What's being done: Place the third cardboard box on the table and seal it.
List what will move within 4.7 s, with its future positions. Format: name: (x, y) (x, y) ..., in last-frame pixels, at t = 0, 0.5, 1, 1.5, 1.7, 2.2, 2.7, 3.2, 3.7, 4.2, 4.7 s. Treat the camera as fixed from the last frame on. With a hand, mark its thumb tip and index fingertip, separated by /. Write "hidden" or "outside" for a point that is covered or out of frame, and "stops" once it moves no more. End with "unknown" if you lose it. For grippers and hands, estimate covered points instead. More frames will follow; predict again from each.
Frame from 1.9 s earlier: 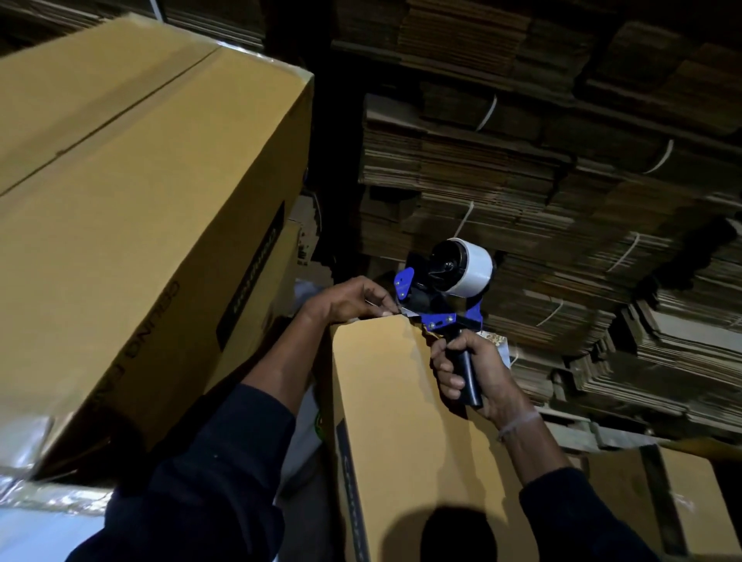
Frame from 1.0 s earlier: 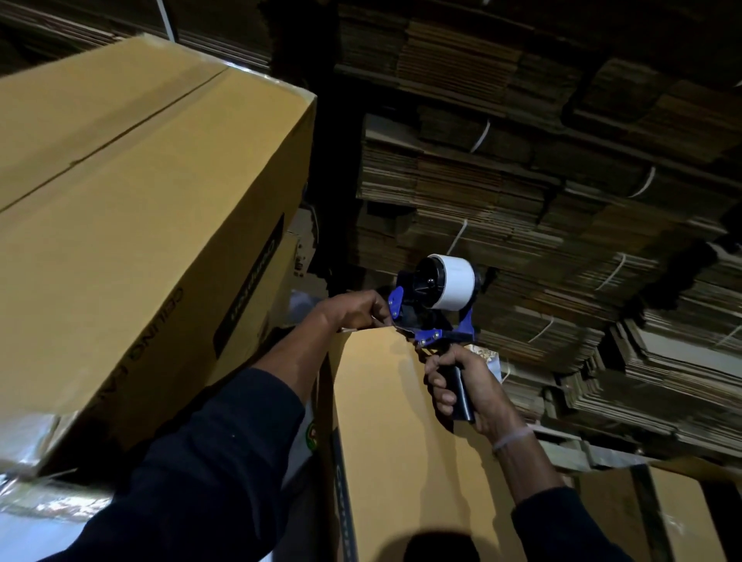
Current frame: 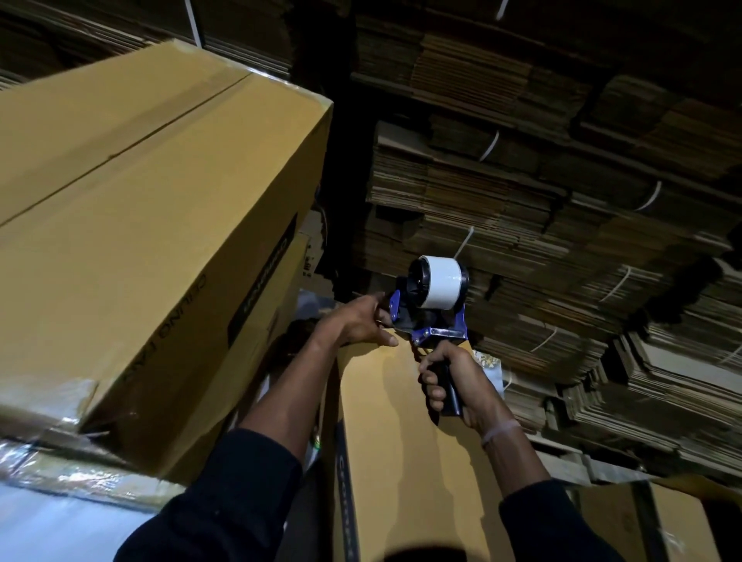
long brown cardboard box: (420, 458) (418, 475) (419, 481) (426, 480) (426, 478) (427, 490) (427, 476) (423, 464) (428, 474) (428, 477) (429, 480)
blue tape dispenser with tape roll: (431, 313) (427, 320) (429, 323) (440, 372) (440, 372) (446, 386) (451, 375) (445, 353) (457, 394) (458, 403) (469, 438)
left hand: (396, 344)/(387, 297) (399, 355)/(387, 313) (391, 329)/(389, 320) (389, 327)/(392, 323) (394, 326)/(400, 328) (405, 325)/(397, 328) (397, 349)/(410, 311) (397, 331)/(412, 298) (407, 321)/(414, 301) (416, 351)/(426, 321) (421, 350)/(425, 324)
right hand: (427, 363)/(424, 370) (425, 372)/(423, 377) (422, 362)/(421, 375) (437, 417)/(440, 436) (436, 417)/(440, 440) (446, 439)/(448, 456) (446, 425)/(448, 440) (441, 396)/(441, 412) (454, 442)/(458, 463) (453, 450)/(455, 469) (464, 495)/(465, 514)

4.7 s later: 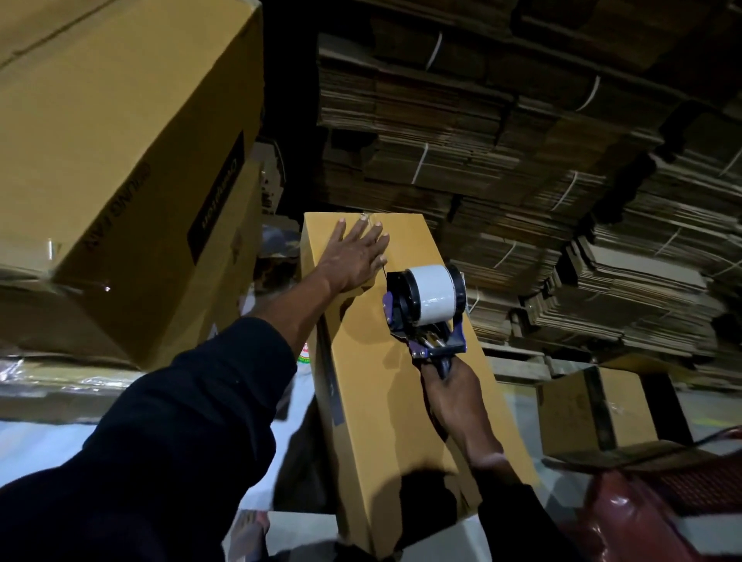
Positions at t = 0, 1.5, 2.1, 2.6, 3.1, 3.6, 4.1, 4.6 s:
long brown cardboard box: (400, 365) (401, 377) (404, 387) (384, 296) (386, 296) (389, 301) (390, 304) (394, 312)
blue tape dispenser with tape roll: (428, 317) (455, 388) (479, 451) (438, 334) (460, 394) (461, 394) (466, 463) (444, 464)
left hand: (382, 256)/(385, 234) (405, 353)/(418, 330) (417, 393)/(430, 367) (384, 313)/(407, 296) (397, 312)/(410, 292) (405, 355)/(431, 332) (416, 353)/(427, 330) (432, 389)/(443, 359)
right hand: (427, 362)/(428, 377) (455, 441)/(459, 458) (475, 505)/(485, 531) (434, 384)/(436, 397) (457, 452)/(465, 471) (460, 458)/(471, 483) (451, 515)/(461, 536) (415, 494)/(429, 497)

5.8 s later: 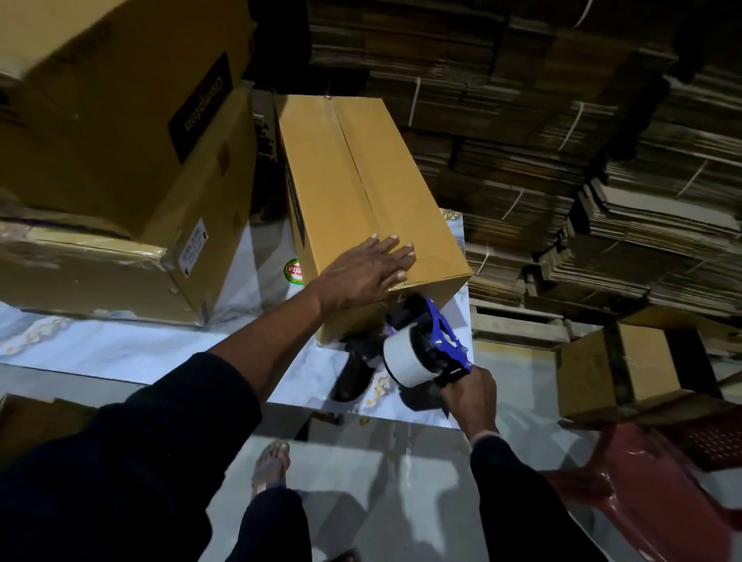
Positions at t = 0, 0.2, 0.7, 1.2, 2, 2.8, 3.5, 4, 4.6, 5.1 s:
long brown cardboard box: (363, 209) (364, 208) (367, 211) (362, 197) (411, 210) (416, 217) (411, 211) stops
blue tape dispenser with tape roll: (424, 348) (459, 342) (491, 302) (470, 198) (447, 208) (413, 183) (395, 182) (364, 167) (355, 156) (345, 166)
left hand: (402, 274)/(413, 253) (409, 276)/(415, 251) (415, 295)/(411, 244) (408, 276)/(388, 232) (401, 235)/(392, 198) (351, 202)/(340, 211) (316, 180)/(323, 197) (304, 177)/(311, 165) (310, 176)/(307, 163) (296, 200)/(297, 189)
right hand: (443, 383)/(452, 390) (453, 380)/(458, 374) (455, 341)/(476, 358) (440, 248)/(448, 249) (433, 251)/(440, 259) (403, 220)/(397, 238) (388, 229)/(389, 237) (360, 212)/(359, 218) (354, 206)/(353, 213) (352, 216)/(354, 231)

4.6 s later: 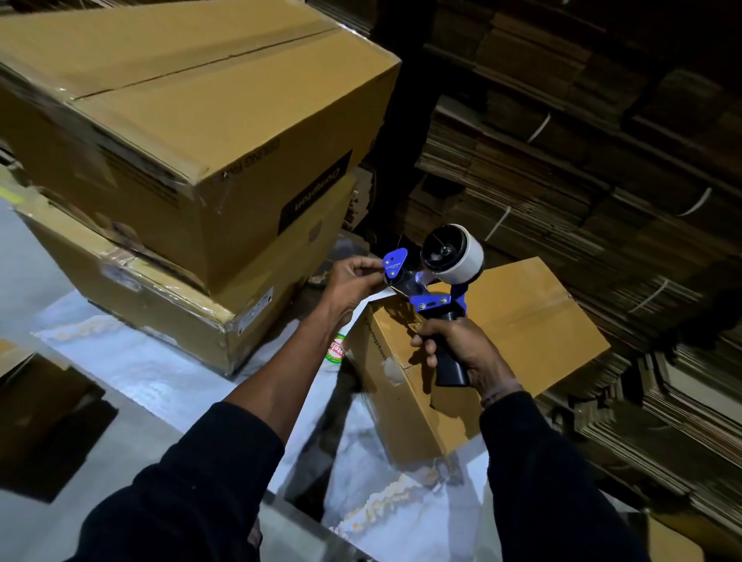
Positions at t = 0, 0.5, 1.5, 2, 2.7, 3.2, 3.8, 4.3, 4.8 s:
blue tape dispenser with tape roll: (436, 287) (422, 291) (394, 307) (403, 327) stops
left hand: (385, 281)/(387, 270) (364, 295)/(368, 289) (356, 310)/(352, 295) (362, 315)/(354, 300) (361, 306)/(365, 295) (368, 310)/(369, 298) (369, 314)/(366, 303) (366, 323)/(368, 305) (374, 317)/(377, 312)
right hand: (418, 333)/(414, 338) (412, 340)/(408, 352) (395, 362)/(409, 380) (407, 380)/(420, 402) (405, 379)/(419, 399) (410, 379)/(424, 395) (410, 379)/(428, 395) (403, 376)/(424, 399) (407, 379)/(430, 391)

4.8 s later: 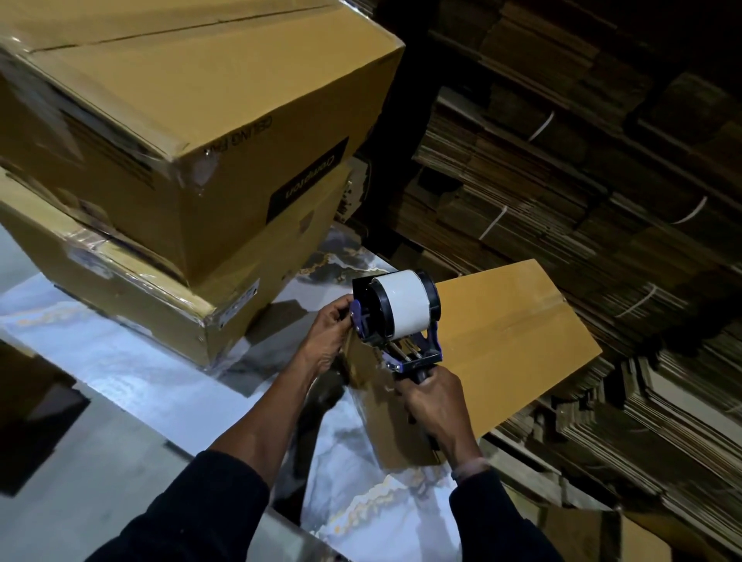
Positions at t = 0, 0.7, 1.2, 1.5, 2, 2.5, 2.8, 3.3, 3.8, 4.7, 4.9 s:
long brown cardboard box: (464, 355) (464, 355) (464, 360) (466, 362) (466, 362) (472, 361) (474, 359) (479, 367) (479, 367) (485, 373) (485, 378)
blue tape dispenser with tape roll: (399, 323) (396, 321) (424, 354) (430, 372) (429, 374) (424, 373) (427, 390) (443, 430) (440, 430) (464, 491) (484, 538)
left hand: (365, 315)/(368, 309) (361, 310)/(364, 290) (362, 305)/(374, 303) (362, 305)/(376, 307) (366, 298)/(383, 295) (388, 288)/(395, 292) (383, 289)/(392, 297) (383, 289)/(371, 285) (400, 308)/(386, 289) (431, 343)/(420, 312) (431, 344)/(420, 314)
right hand: (398, 381)/(422, 396) (399, 379)/(413, 400) (425, 416)/(448, 436) (436, 441)/(456, 454) (437, 442)/(455, 452) (434, 442)/(448, 454) (443, 464)/(456, 479) (447, 497)/(447, 494) (453, 503)/(463, 521) (471, 556)/(468, 557) outside

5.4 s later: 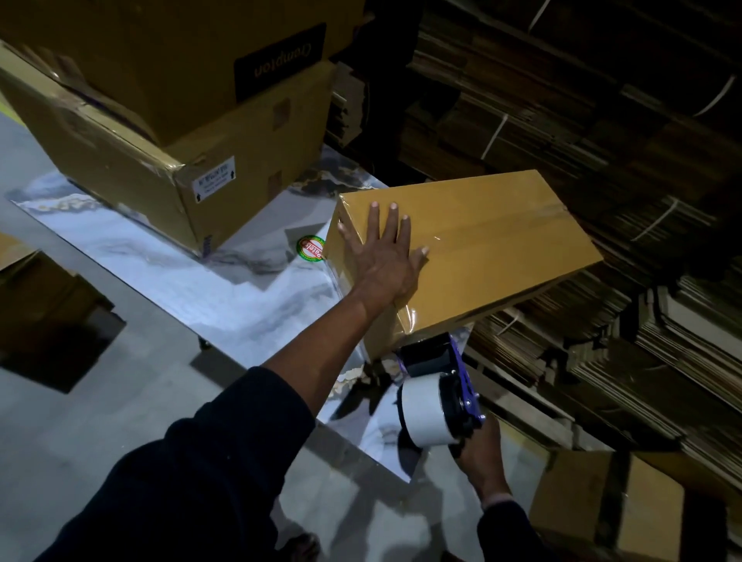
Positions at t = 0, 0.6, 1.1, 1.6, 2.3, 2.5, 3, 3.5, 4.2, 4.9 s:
long brown cardboard box: (454, 255) (452, 241) (447, 226) (446, 227) (443, 222) (441, 221) (439, 216) (445, 218) (454, 217) (468, 212)
blue tape dispenser with tape roll: (441, 400) (408, 352) (396, 337) (410, 332) (449, 346) (460, 310) (445, 201) (449, 202) (448, 196) (473, 191)
left hand: (423, 246)/(403, 215) (415, 231)/(390, 196) (406, 222)/(386, 191) (403, 225)/(387, 195) (400, 220)/(384, 193) (394, 214)/(379, 193) (389, 213)/(376, 189) (345, 150)/(316, 134) (375, 230)/(342, 206) (401, 275)/(386, 233)
right hand: (453, 437)/(451, 429) (431, 390)/(431, 387) (418, 373)/(421, 361) (453, 350)/(449, 354) (476, 372)/(482, 369) (465, 337)/(462, 330) (412, 233)/(420, 249) (415, 247)/(422, 252) (414, 243)/(426, 254) (426, 229)/(440, 243)

